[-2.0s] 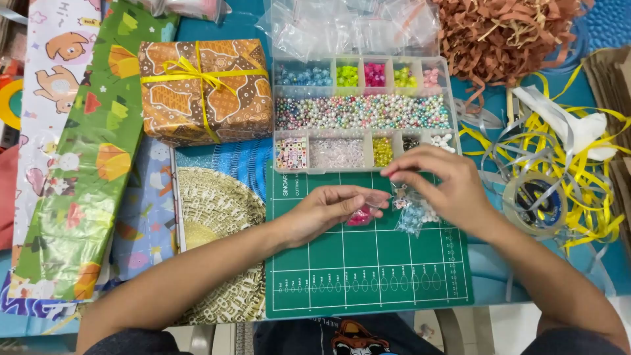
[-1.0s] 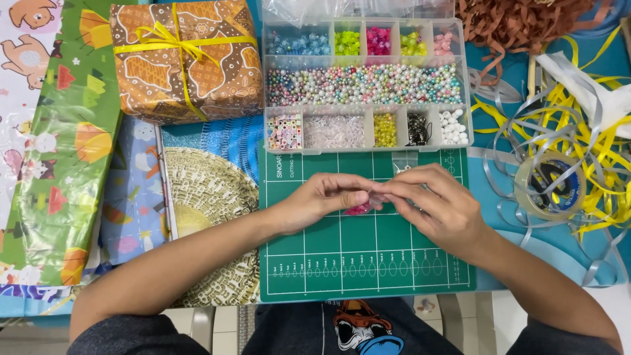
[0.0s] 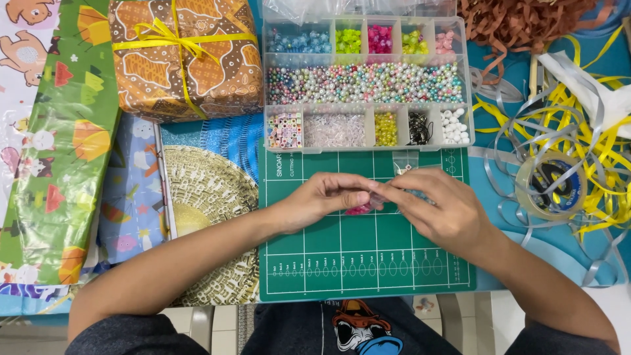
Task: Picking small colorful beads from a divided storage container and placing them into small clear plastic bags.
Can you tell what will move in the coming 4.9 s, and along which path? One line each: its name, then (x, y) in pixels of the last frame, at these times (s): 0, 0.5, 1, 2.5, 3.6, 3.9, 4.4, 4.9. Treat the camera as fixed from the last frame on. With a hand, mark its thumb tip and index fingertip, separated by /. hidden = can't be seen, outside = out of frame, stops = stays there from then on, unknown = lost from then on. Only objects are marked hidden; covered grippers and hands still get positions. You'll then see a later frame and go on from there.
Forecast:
small clear bag of pink beads: (362, 205) (362, 206) (362, 206) (363, 198) (452, 168) (407, 212) (393, 196) (393, 196)
left hand: (368, 199)/(383, 187) (371, 200)/(386, 188) (370, 200)/(386, 188) (364, 183)/(389, 180) (369, 200)/(381, 168) (364, 197)/(378, 164) (354, 184)/(367, 163) (356, 189)/(370, 173)
right hand: (396, 189)/(381, 186) (398, 190)/(382, 183) (397, 193)/(386, 176) (395, 183)/(389, 173) (458, 152)/(468, 156) (422, 197)/(423, 184) (412, 153)/(413, 144) outside

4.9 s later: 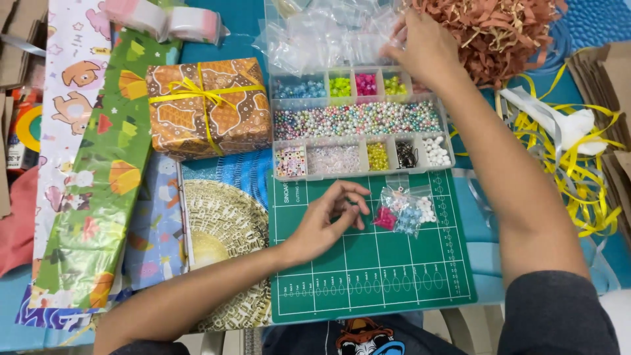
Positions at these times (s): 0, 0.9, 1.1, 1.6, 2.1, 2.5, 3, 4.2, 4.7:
small clear bag for a metal clasp: hidden (359, 231) (360, 230) (355, 224) (367, 222) stops
left hand: (357, 210)/(368, 195) (373, 220)/(388, 209) (367, 217)/(382, 210) (368, 218)/(379, 206) (371, 218)/(386, 205) stops
right hand: (382, 48)/(398, 36) (366, 226)/(365, 205) (371, 227)/(373, 204) (364, 233)/(371, 218) (410, 185)/(395, 184) (416, 164)/(420, 163) (432, 152)/(420, 147) (426, 147)/(428, 130) (425, 144)/(420, 140)

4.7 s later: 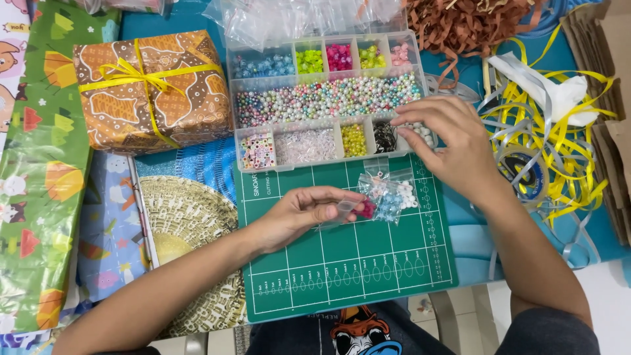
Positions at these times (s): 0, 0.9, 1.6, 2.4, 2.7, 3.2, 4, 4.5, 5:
small clear bag for a metal clasp: (338, 213) (339, 216) (345, 218) (330, 231) (321, 233) (391, 167) (377, 177) stops
left hand: (339, 209)/(360, 196) (341, 215)/(360, 198) (347, 229)/(359, 203) (348, 221)/(360, 196) (339, 207)/(346, 178) (322, 190)/(336, 182) (347, 237)/(361, 227) (350, 240)/(360, 227) (345, 233)/(353, 191)
right hand: (400, 126)/(394, 122) (402, 130)/(405, 131) (369, 203)/(365, 204) (360, 205)/(364, 199) (340, 234)/(360, 219) (405, 168)/(417, 141) (369, 67)/(373, 56) (348, 13)/outside (350, 224)/(341, 219)

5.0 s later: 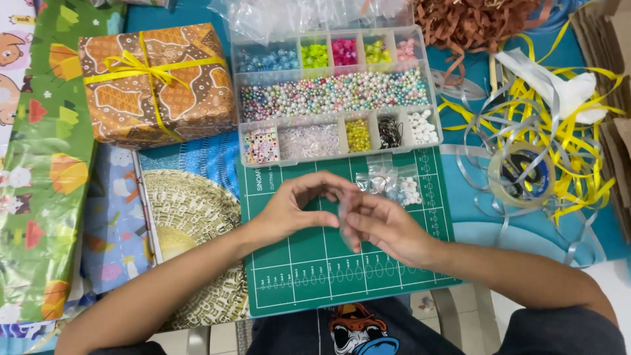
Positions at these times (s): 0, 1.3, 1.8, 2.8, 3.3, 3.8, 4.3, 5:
small clear bag for lime-green beads: (347, 215) (338, 196) (345, 211) (342, 206) (339, 195) (337, 191) (331, 193) (331, 193)
left hand: (346, 227)/(354, 185) (335, 214)/(344, 185) (351, 235)/(359, 200) (346, 221)/(356, 196) (337, 195)/(354, 181) (328, 186)/(353, 175) stops
right hand: (351, 219)/(342, 214) (355, 207)/(344, 190) (346, 233)/(344, 221) (343, 218)/(344, 207) (407, 157)/(389, 161) (423, 67)/(422, 73) (319, 53)/(316, 69) (306, 60)/(318, 72)

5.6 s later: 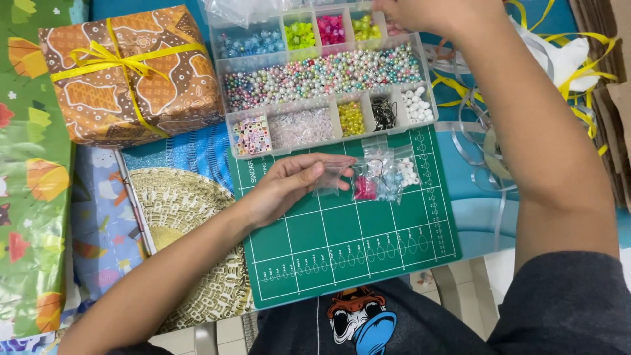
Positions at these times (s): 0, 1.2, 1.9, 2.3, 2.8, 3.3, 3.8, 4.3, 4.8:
right hand: (380, 5)/(394, 6) (392, 33)/(383, 32) (371, 22)/(361, 21) (368, 36)/(360, 35) (361, 35)/(359, 38) (357, 43)/(360, 46) (360, 34)/(362, 31) (361, 25)/(365, 26) (354, 12)/(352, 9)

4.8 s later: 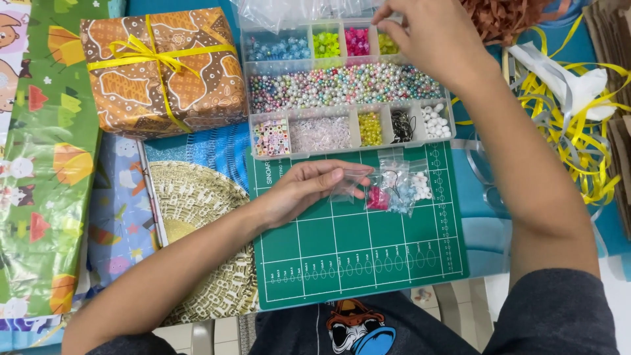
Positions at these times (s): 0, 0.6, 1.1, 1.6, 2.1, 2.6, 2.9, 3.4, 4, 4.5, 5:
pinch of lime-green beads: hidden hidden hidden hidden hidden (370, 161) (367, 172) (364, 174) (368, 168) (367, 171) (366, 173)
left hand: (343, 176)/(369, 169) (341, 174)/(368, 169) (340, 172)/(368, 169) (342, 174)/(369, 170) (343, 177)/(370, 171) (344, 175)/(365, 169) (348, 180)/(368, 173) (350, 187)/(367, 180) (348, 178)/(370, 180) stops
right hand: (383, 27)/(381, 23) (324, 53)/(326, 63) (321, 62)/(321, 60) (315, 59)/(319, 61) (320, 52)/(319, 55) (369, 163)/(366, 156) (367, 171)/(364, 165) (366, 174)/(362, 168) (370, 163)/(365, 158) (368, 167)/(361, 165) (375, 172)/(364, 155)

